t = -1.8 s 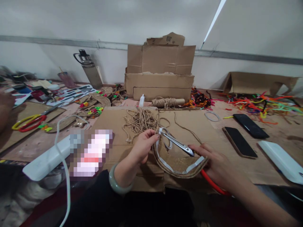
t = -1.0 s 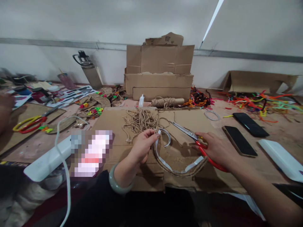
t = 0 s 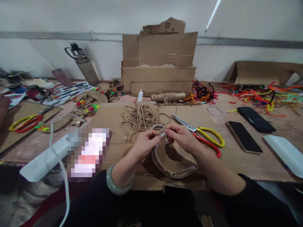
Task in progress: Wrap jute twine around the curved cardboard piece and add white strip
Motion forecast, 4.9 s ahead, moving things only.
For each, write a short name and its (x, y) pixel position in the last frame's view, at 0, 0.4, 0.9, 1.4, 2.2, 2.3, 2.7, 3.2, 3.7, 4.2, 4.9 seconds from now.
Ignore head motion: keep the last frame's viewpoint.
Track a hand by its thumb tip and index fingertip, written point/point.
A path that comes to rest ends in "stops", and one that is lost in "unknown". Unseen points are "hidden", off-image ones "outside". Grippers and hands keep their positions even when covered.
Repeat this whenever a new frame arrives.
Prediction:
curved cardboard piece with twine and white strip: (167, 166) (165, 161) (167, 158) (166, 152) (166, 144) (167, 143) (168, 140) (168, 138) (169, 134) (168, 132) (166, 130)
right hand: (164, 130)/(166, 136) (164, 132)/(166, 134) (167, 129)/(168, 132) (165, 133)/(167, 136) (163, 136)/(161, 136) (162, 137)/(161, 137) (163, 135)/(162, 135) (163, 137)/(161, 137) (163, 136)/(164, 139) (163, 137)/(165, 142) (162, 139)/(163, 137)

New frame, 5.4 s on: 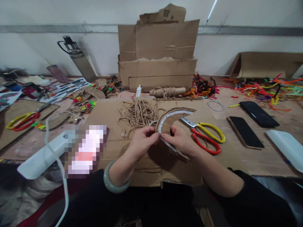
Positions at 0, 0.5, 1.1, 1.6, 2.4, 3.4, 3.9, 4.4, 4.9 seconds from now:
curved cardboard piece with twine and white strip: (164, 125) (165, 120) (156, 116) (156, 115) (157, 109) (176, 110) (180, 111) (177, 117) (185, 132)
left hand: (161, 134)/(159, 136) (160, 132)/(159, 134) (157, 128)/(154, 131) (159, 130)/(157, 133) (160, 129)/(158, 132) (166, 137)/(164, 142) (165, 136)/(164, 142) (158, 130)/(156, 134) (160, 140)/(158, 141)
right hand: (159, 136)/(159, 132) (159, 136)/(159, 137) (168, 130)/(172, 134) (161, 133)/(164, 141) (161, 132)/(163, 139) (166, 126)/(168, 132) (166, 126)/(170, 131) (164, 136)/(165, 142) (182, 122)/(178, 120)

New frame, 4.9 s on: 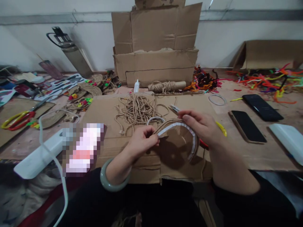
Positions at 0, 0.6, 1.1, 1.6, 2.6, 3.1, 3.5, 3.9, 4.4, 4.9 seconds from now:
curved cardboard piece with twine and white strip: (185, 128) (177, 139) (176, 144) (196, 122) (171, 152) (172, 156) (170, 149) (168, 143) (163, 140) (162, 132)
left hand: (159, 137)/(157, 139) (159, 129)/(157, 130) (159, 131)/(158, 132) (156, 124)/(155, 123) (158, 127)/(155, 129) (159, 127)/(157, 131) (164, 132)/(159, 137) (160, 128)/(156, 134) (157, 127)/(157, 130) (160, 130)/(155, 138)
right hand: (182, 117)/(178, 116) (165, 127)/(166, 130) (166, 127)/(164, 129) (191, 104)/(190, 108) (160, 130)/(160, 132) (161, 128)/(164, 133) (165, 124)/(163, 130) (162, 129)/(166, 134) (160, 129)/(162, 135) (163, 129)/(162, 133)

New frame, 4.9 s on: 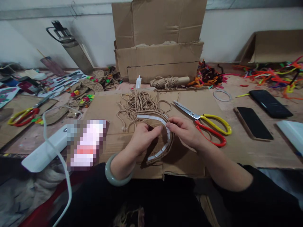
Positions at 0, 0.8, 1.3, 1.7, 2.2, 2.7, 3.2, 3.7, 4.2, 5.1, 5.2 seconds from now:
curved cardboard piece with twine and white strip: (164, 129) (158, 118) (156, 116) (155, 113) (151, 111) (153, 108) (161, 102) (172, 100) (189, 106) (180, 115) (184, 117)
left hand: (162, 126)/(157, 134) (159, 123)/(157, 132) (163, 126)/(158, 133) (166, 132)/(158, 137) (163, 128)/(153, 134) (167, 132)/(161, 138) (170, 132)/(167, 137) (167, 131)/(164, 134) (163, 124)/(160, 124) (156, 119)/(153, 121) (159, 121)/(155, 123)
right hand: (165, 125)/(164, 129) (165, 125)/(165, 128) (166, 125)/(166, 127) (166, 125)/(167, 129) (163, 128)/(165, 130) (165, 123)/(168, 127) (169, 122)/(170, 122) (172, 121)/(172, 121) (173, 122)/(171, 122) (194, 108)/(191, 109) (228, 104)/(233, 101)

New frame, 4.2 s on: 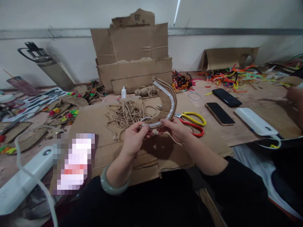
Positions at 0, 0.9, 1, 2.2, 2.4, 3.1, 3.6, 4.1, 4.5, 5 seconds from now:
curved cardboard piece with twine and white strip: (169, 106) (164, 114) (167, 116) (159, 145) (159, 147) (162, 155) (158, 164) (155, 164) stops
left hand: (152, 125)/(149, 126) (145, 121)/(142, 124) (147, 122)/(144, 125) (152, 128)/(152, 132) (153, 129)/(152, 133) (153, 129)/(152, 133) (154, 127)/(150, 127) (152, 129)/(153, 129) (155, 126)/(152, 130) (154, 126)/(151, 129)
right hand: (159, 121)/(158, 123) (173, 107)/(172, 109) (196, 100)/(198, 98) (153, 126)/(151, 127) (154, 125)/(152, 127) (154, 128)/(150, 127) (155, 129)/(152, 124) (154, 130)/(151, 124) (152, 131)/(150, 127) (152, 131)/(149, 127)

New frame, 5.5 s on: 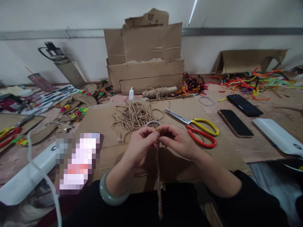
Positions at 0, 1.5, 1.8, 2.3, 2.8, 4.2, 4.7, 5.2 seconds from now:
curved cardboard piece with twine and white strip: (159, 175) (159, 175) (160, 175) (164, 174) (163, 167) (162, 164) stops
right hand: (158, 139)/(156, 134) (159, 138)/(156, 133) (159, 139)/(156, 133) (163, 136)/(159, 129) (161, 133)/(163, 137) unknown

